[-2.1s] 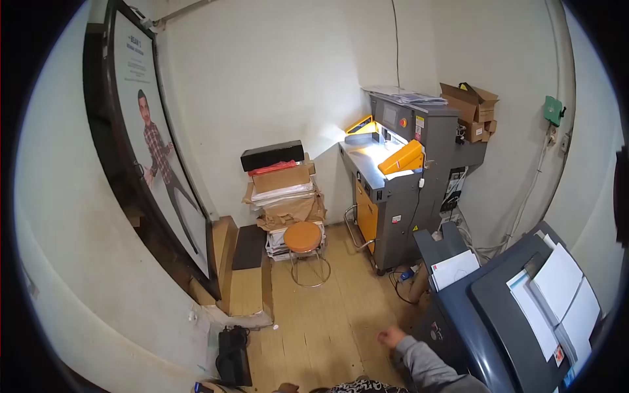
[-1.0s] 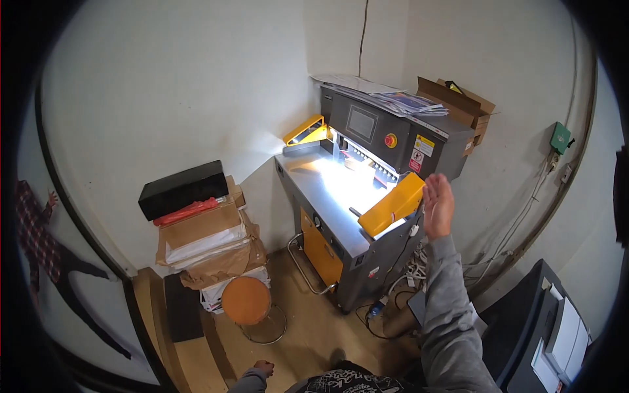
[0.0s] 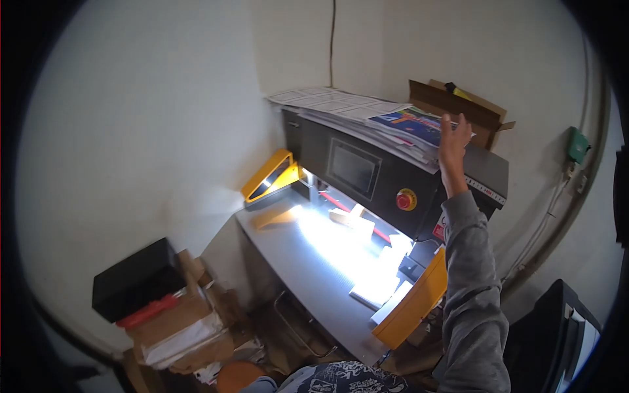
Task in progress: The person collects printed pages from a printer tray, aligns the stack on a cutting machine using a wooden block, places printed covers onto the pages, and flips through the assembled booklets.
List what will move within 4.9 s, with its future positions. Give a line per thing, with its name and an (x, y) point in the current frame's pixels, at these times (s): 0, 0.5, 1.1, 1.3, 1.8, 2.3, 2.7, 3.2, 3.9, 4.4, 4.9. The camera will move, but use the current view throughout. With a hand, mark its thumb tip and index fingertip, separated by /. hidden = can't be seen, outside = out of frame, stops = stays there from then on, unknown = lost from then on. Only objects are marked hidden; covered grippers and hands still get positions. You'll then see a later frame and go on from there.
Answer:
left hand: (298, 373)/(296, 370) (297, 351)/(298, 347) (299, 357)/(304, 354) (291, 347)/(297, 345) (295, 362)/(297, 360) (330, 384)/(327, 382) outside/(351, 392) (468, 379)/(467, 380) (485, 352)/(472, 361) (485, 352)/(475, 363) (489, 354)/(482, 365)
right hand: (446, 115)/(462, 115) (473, 178)/(480, 160) (376, 367)/(375, 366) (340, 386)/(339, 385) outside unknown

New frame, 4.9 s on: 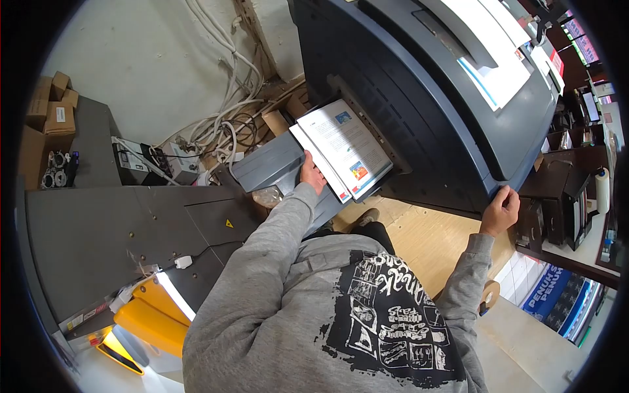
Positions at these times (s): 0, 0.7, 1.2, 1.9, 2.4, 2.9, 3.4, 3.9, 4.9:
left hand: (304, 150)/(322, 153) (310, 152)/(312, 157) (313, 150)/(316, 158) (313, 139)/(325, 154) (302, 146)/(318, 158) (296, 147)/(318, 157) (313, 147)/(316, 153) (325, 148)/(320, 160) (310, 160)/(318, 165)
right hand: (507, 186)/(505, 188) (507, 186)/(505, 188) (507, 186)/(505, 189) (508, 185)/(505, 188) (508, 185)/(506, 188) (488, 176)/(487, 175) (348, 166)/(355, 151) (355, 161)/(357, 152) (509, 192)/(508, 191)

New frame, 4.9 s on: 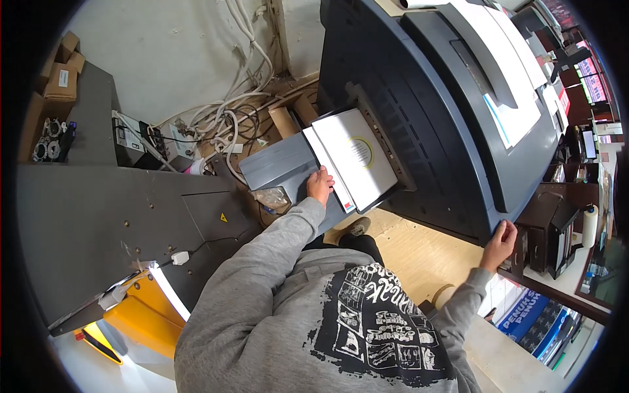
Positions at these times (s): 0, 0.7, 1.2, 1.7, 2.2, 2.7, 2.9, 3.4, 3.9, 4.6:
left hand: (322, 166)/(328, 172) (319, 172)/(322, 178) (316, 176)/(317, 177) (330, 166)/(330, 166) (343, 156)/(337, 160) (318, 149)/(326, 162) (309, 151)/(327, 163) (348, 160)/(336, 160) (341, 168)/(327, 169) (338, 163)/(335, 166)

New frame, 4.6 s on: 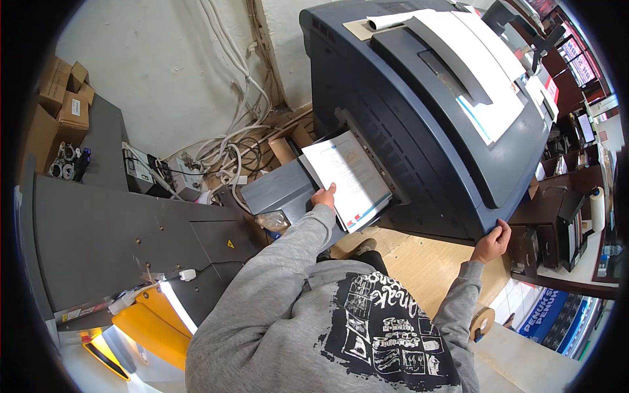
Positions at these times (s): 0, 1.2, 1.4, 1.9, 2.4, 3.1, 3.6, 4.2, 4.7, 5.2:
left hand: (333, 185)/(331, 188) (331, 170)/(316, 177) (303, 177)/(323, 184) (339, 187)/(334, 183) (335, 190)/(330, 186) (317, 186)/(319, 190) (318, 200)/(319, 203) unknown

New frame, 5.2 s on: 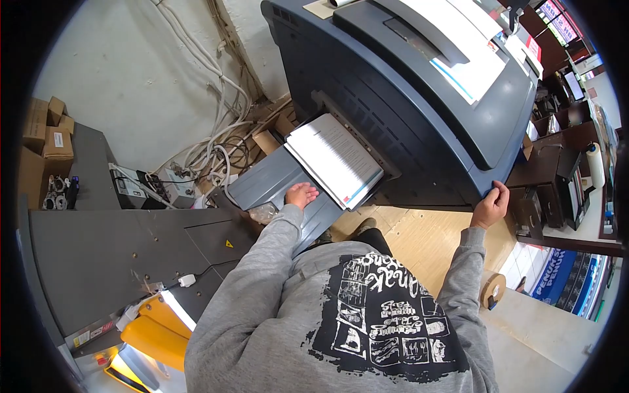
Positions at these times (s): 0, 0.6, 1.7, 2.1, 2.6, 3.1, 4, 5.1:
stack of printed white pages: (334, 161) (334, 161) (335, 158) (335, 159) (335, 158) (333, 160) (335, 160) (332, 301)
left hand: (308, 184)/(308, 184) (307, 183)/(310, 184) (299, 154)/(319, 155) (302, 153)/(320, 151) (299, 156)/(317, 153) (296, 156)/(315, 154) (324, 160)/(323, 159) (310, 322)/(303, 299)

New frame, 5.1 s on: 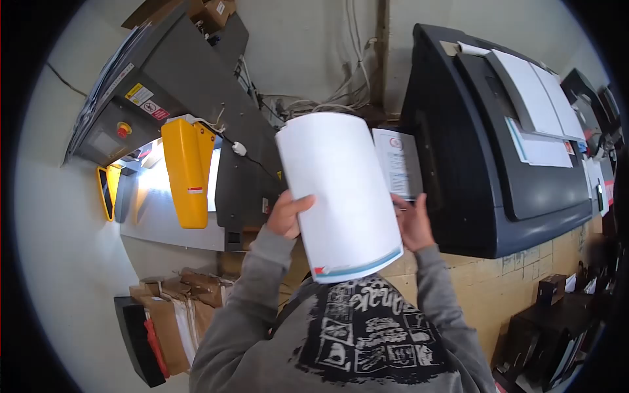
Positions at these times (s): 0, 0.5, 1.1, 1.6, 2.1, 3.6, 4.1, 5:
stack of printed white pages: (339, 195) (267, 246) (152, 237) (148, 245) (148, 221) (126, 198) (124, 198) (121, 189)
left hand: (310, 200)/(319, 187) (233, 277)/(237, 259) (144, 309)/(145, 283) (154, 274)/(153, 269) (144, 251)/(147, 247) (121, 205)/(118, 197) (117, 203)/(116, 186) (117, 201)/(119, 193)
right hand: (423, 195)/(387, 197) (308, 258)/(302, 228) (162, 252)/(159, 236) (155, 248)/(157, 237) (154, 219)/(157, 220) (131, 201)/(134, 183) (138, 198)/(141, 191) (123, 198)/(127, 187)

